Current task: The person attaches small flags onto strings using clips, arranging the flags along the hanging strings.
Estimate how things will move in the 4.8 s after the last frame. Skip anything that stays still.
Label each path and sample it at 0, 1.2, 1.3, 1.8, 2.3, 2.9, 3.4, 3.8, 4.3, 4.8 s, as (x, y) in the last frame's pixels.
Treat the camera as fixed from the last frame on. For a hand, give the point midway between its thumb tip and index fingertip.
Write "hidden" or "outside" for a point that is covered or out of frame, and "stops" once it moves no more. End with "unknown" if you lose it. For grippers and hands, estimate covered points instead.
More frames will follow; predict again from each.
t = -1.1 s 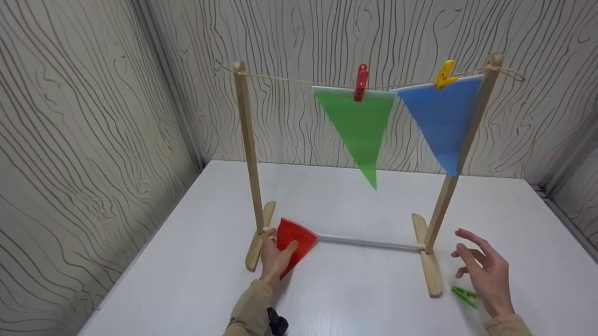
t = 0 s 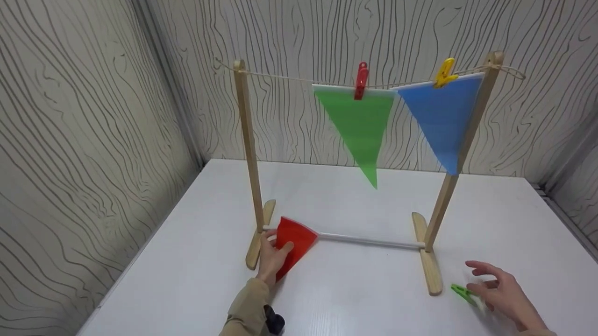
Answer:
red triangular flag: (294, 242) (296, 249) (296, 249) (295, 249) (292, 249) (291, 237) (289, 236) (291, 235) (290, 229) (288, 227)
green clothespin: (463, 294) (464, 290) (465, 290) (466, 282) (465, 269) (455, 252) (448, 241) (443, 238) (432, 234) (424, 225)
left hand: (292, 245) (289, 241) (289, 241) (287, 238) (286, 233) (288, 231) (286, 226) (291, 224) (290, 220) (283, 212)
right hand: (472, 281) (472, 303) (472, 303) (471, 293) (470, 280) (465, 257) (460, 248) (456, 245) (447, 240) (443, 229)

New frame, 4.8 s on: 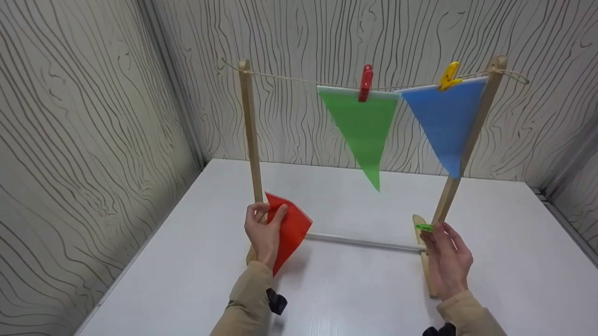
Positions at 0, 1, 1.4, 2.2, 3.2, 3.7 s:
red triangular flag: (289, 228) (290, 203) (288, 195) (287, 180) (283, 155) (286, 137)
green clothespin: (425, 228) (404, 196) (393, 177) (376, 156) (356, 119) (339, 103)
left hand: (284, 213) (288, 194) (286, 184) (279, 167) (271, 138) (268, 125)
right hand: (444, 232) (421, 203) (413, 182) (395, 160) (372, 121) (356, 107)

